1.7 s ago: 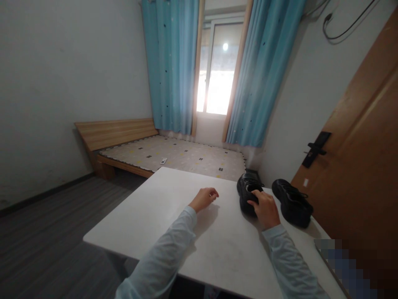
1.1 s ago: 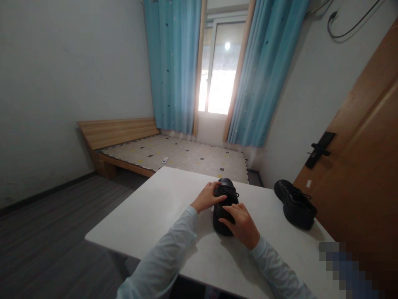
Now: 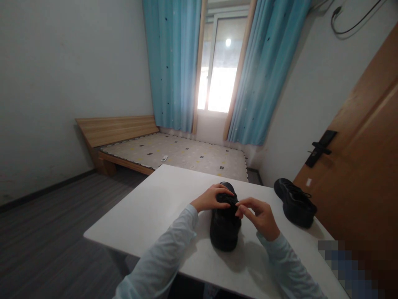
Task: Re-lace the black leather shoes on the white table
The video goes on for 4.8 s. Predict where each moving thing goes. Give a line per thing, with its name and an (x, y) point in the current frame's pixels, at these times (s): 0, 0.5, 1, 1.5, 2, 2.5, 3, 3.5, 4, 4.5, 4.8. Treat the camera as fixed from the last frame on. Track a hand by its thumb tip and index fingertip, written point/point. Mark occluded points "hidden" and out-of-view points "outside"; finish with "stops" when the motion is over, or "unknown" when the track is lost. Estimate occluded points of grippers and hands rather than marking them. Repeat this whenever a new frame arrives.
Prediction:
left hand: (230, 207)/(234, 195) (230, 208)/(234, 195) (229, 209)/(232, 193) (228, 208)/(232, 193) (228, 209)/(232, 194) (228, 201)/(227, 198) (215, 185)/(212, 184) (231, 203)/(227, 199) (226, 203)/(227, 200) stops
right hand: (240, 207)/(237, 206) (233, 206)/(236, 205) (237, 202)/(237, 205) (251, 194)/(252, 197) (269, 191)/(268, 193) (238, 203)/(238, 201) (234, 205)/(230, 198) (233, 205)/(229, 198) stops

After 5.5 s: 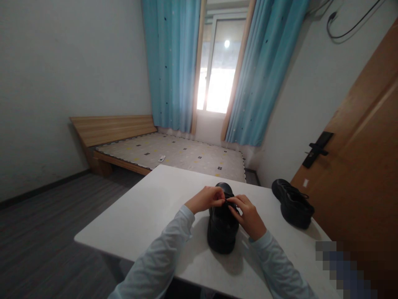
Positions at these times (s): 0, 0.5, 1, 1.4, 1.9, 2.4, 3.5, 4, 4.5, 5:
left hand: (222, 202)/(223, 202) (222, 203)/(224, 201) (222, 204)/(224, 201) (223, 203)/(224, 200) (223, 202)/(223, 199) (221, 197)/(221, 193) (229, 206)/(227, 198) (229, 210)/(228, 198) stops
right hand: (230, 206)/(225, 201) (228, 204)/(226, 203) (229, 200)/(229, 202) (227, 205)/(227, 202) (230, 202)/(233, 202) (250, 193)/(253, 193) (231, 200)/(232, 201) (231, 197)/(232, 201) (232, 195)/(235, 195) (232, 202)/(234, 195)

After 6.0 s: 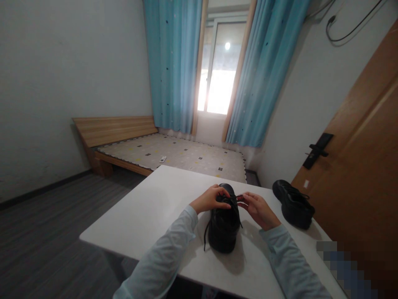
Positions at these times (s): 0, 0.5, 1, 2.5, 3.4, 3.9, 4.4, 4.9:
black shoelace: (234, 199) (237, 200) (236, 200) (228, 199) stops
left hand: (231, 209)/(230, 198) (231, 209)/(230, 198) (231, 209)/(230, 198) (228, 202)/(224, 198) (226, 197)/(225, 198) (229, 201)/(224, 198) (229, 194)/(226, 195) (228, 200)/(225, 192)
right hand: (244, 195)/(242, 198) (242, 195)/(243, 200) (238, 199)/(241, 202) (236, 208)/(230, 194) (231, 212)/(228, 194) stops

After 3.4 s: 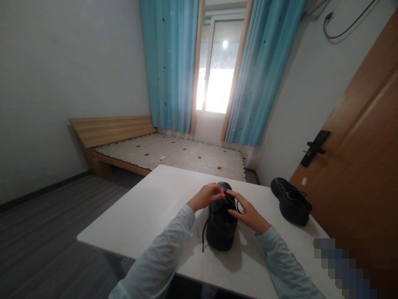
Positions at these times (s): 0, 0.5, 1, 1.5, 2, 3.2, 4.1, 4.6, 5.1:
left hand: (224, 196)/(223, 196) (227, 199)/(222, 197) (227, 192)/(224, 193) (226, 198)/(223, 190) (215, 190)/(221, 188) (218, 182)/(221, 180) (212, 181)/(220, 184) (220, 188)/(225, 188) (227, 199)/(228, 190)
right hand: (229, 210)/(226, 192) (229, 210)/(226, 192) (229, 210)/(226, 192) (229, 210)/(227, 192) (229, 209)/(226, 192) (230, 211)/(227, 193) (230, 211)/(229, 192) (237, 197)/(233, 199) (233, 197)/(233, 199)

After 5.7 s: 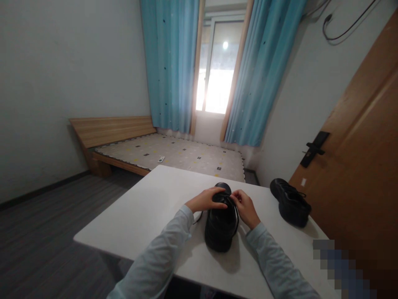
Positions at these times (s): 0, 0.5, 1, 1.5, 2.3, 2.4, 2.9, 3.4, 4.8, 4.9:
right hand: (230, 194)/(232, 198) (230, 193)/(232, 198) (231, 197)/(232, 201) (232, 194)/(233, 195) (234, 197)/(235, 192) (234, 197)/(235, 193) (235, 199)/(234, 196) (238, 198)/(237, 199) (242, 201)/(242, 199) (242, 200)/(244, 201)

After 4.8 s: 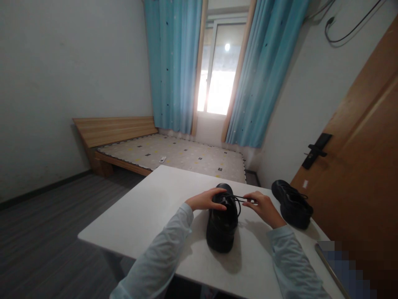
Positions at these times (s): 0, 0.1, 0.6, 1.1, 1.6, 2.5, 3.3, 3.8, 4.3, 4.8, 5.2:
black shoelace: (236, 199) (237, 199) (242, 196) (240, 199) (231, 199) (225, 197) (225, 196) (224, 196) (224, 195) (222, 194) (221, 193)
left hand: (225, 210)/(228, 191) (225, 211)/(228, 191) (225, 210)/(228, 191) (225, 210)/(228, 191) (223, 198)/(225, 191) (223, 195)/(221, 195) (224, 192)/(222, 193) (225, 195)/(221, 190) (223, 191)/(219, 189) (219, 195)/(220, 192) (215, 191)/(215, 191)
right hand: (243, 201)/(243, 200) (243, 200)/(245, 202) (264, 187)/(266, 191) (266, 205)/(255, 197) (239, 200)/(236, 188) (228, 210)/(228, 190) (228, 210)/(228, 190) unknown

